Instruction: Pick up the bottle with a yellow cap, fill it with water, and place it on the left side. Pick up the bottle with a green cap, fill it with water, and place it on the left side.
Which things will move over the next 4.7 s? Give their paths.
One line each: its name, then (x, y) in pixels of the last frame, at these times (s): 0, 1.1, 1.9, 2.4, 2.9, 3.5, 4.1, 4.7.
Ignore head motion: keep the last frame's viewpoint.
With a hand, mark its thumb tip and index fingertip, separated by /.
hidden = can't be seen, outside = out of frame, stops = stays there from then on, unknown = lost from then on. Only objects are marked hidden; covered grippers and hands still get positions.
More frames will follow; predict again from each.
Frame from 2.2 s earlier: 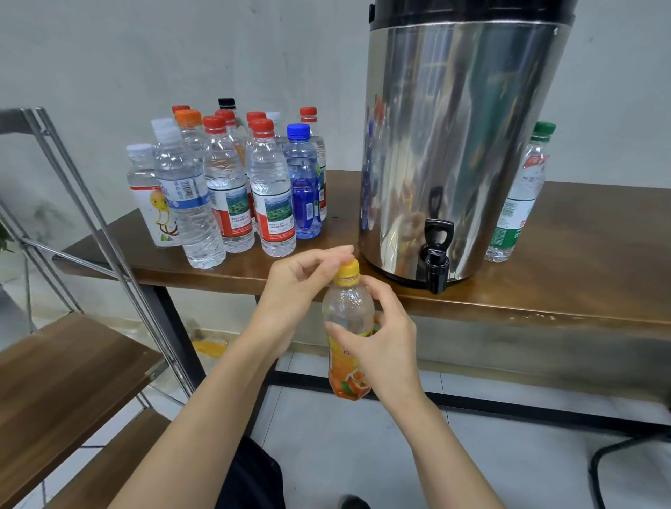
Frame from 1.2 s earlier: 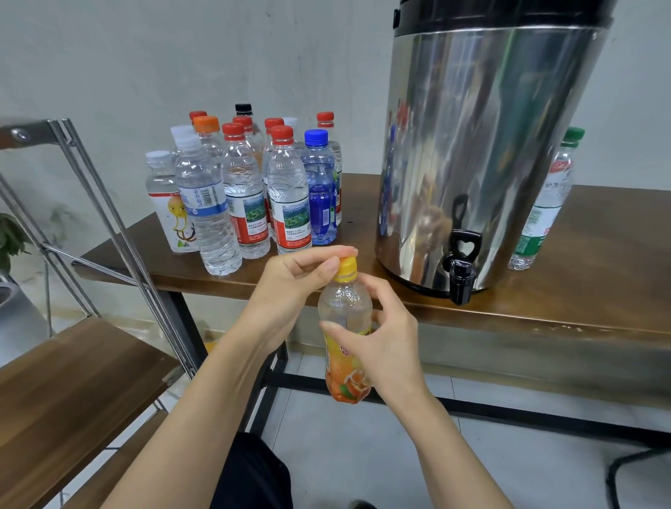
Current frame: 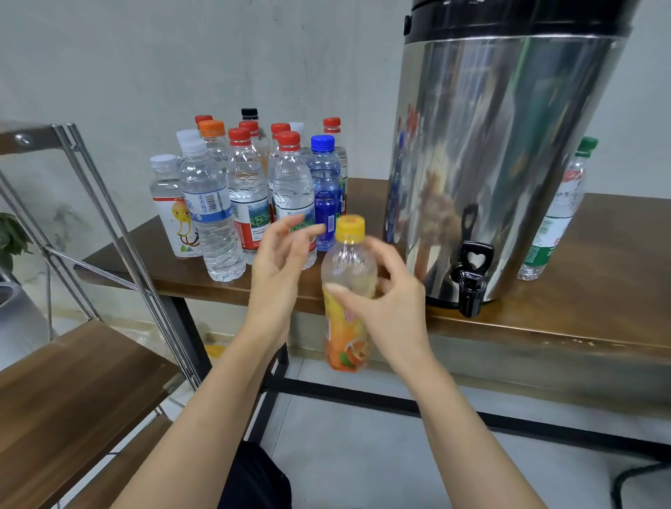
orange-label juice bottle: (349, 297) (334, 210) stops
yellow bottle cap: (350, 227) (334, 152) stops
clear green-label bottle: (557, 213) (557, 213) (557, 213) (557, 213) (557, 213) (557, 213) (665, 245) (552, 341)
green bottle cap: (588, 144) (588, 144) (588, 144) (588, 144) (588, 144) (589, 145) outside (615, 246)
left hand: (307, 234)/(306, 220) (314, 258)/(278, 212) (386, 261)/(392, 243) (606, 296)/(618, 285) (574, 307)/(569, 295) (578, 308)/(569, 308) (612, 273)/(620, 265) (582, 241)/(614, 214)
right hand: (326, 288)/(356, 239) (321, 237)/(358, 190) (434, 260)/(424, 234) (616, 255)/(612, 235) (572, 241)/(593, 207) (541, 213)/(583, 181) (634, 248)/outside (523, 334)/(553, 277)

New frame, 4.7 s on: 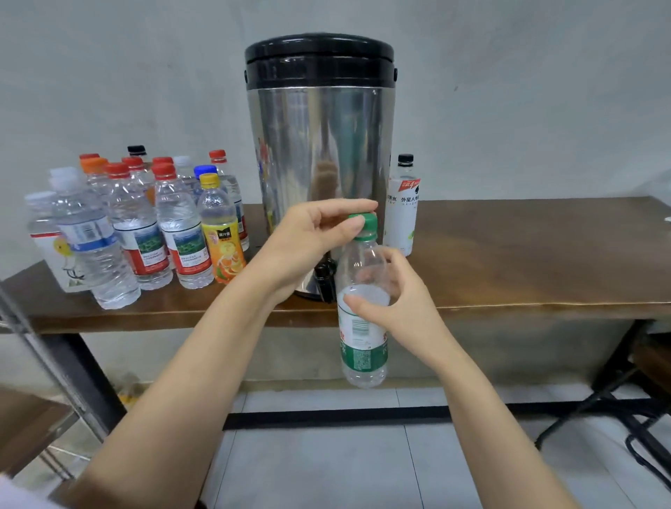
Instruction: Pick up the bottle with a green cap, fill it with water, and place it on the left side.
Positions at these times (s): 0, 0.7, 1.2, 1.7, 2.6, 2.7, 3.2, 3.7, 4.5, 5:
clear green-label bottle: (363, 302) (346, 318) (362, 343) (340, 369) (330, 360) (329, 360) (328, 360) (329, 354) stops
green bottle cap: (365, 222) (245, 267) (268, 289) hidden hidden hidden hidden hidden hidden hidden
black dispenser tap lever: (316, 249) (316, 249) (316, 249) (318, 249) (316, 251) (316, 253) (311, 275) (303, 280) (308, 272) (306, 273)
left hand: (358, 223)/(374, 203) (255, 265)/(250, 257) (276, 288)/(270, 275) (320, 252)/(321, 230) (330, 252)/(321, 240) (329, 253)/(319, 243) (329, 289)/(311, 283) (314, 282)/(312, 280) (300, 280)/(305, 284) (300, 281)/(305, 281)
right hand: (343, 301)/(361, 256) (325, 311)/(357, 276) (343, 332)/(375, 304) (319, 358)/(349, 323) (310, 349)/(341, 312) (310, 348)/(340, 312) (309, 346)/(339, 312) (311, 341)/(342, 307) stops

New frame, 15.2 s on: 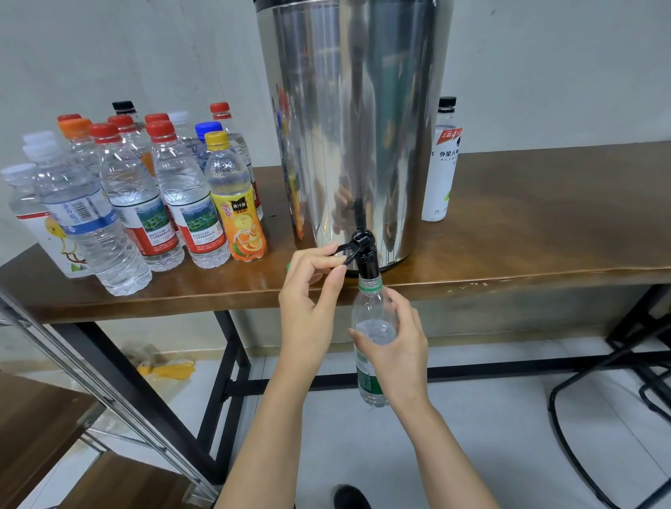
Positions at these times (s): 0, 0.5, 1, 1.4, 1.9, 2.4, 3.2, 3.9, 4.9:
left hand: (340, 264)/(347, 261) (340, 264)/(347, 260) (340, 264)/(346, 261) (340, 265)/(347, 260) (340, 265)/(347, 260) (339, 265)/(347, 261) (339, 266)/(348, 260) (342, 266)/(348, 260) (345, 265)/(350, 248)

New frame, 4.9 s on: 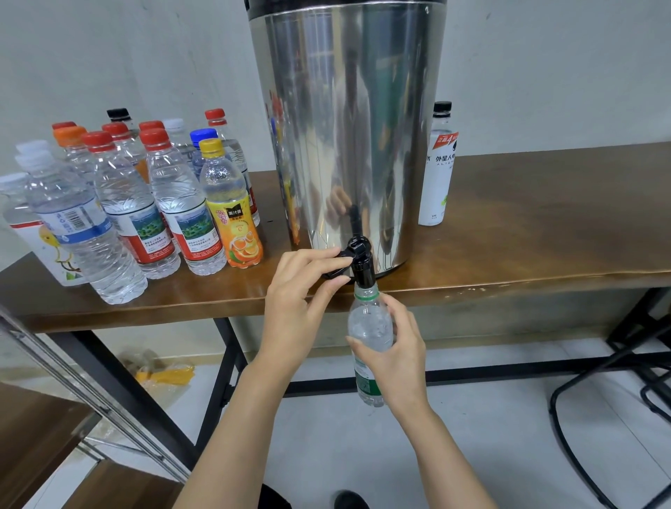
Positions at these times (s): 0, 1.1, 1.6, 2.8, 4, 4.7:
clear green-label bottle: (370, 343) (370, 343) (371, 343) (332, 363) (241, 328) (149, 232)
green bottle cap: hidden hidden hidden (314, 296) (219, 249) (124, 163)
black dispenser tap lever: (341, 265) (342, 261) (353, 230) stops
left hand: (340, 273)/(346, 255) (339, 259)/(348, 246) (332, 233)/(332, 212) (325, 298)/(320, 277) (192, 251)/(199, 228) (189, 257)/(121, 240)
right hand: (347, 340)/(374, 294) (348, 340)/(374, 295) (348, 340)/(374, 295) (309, 362)/(327, 307) (217, 328)/(226, 261) (195, 228)/(221, 179)

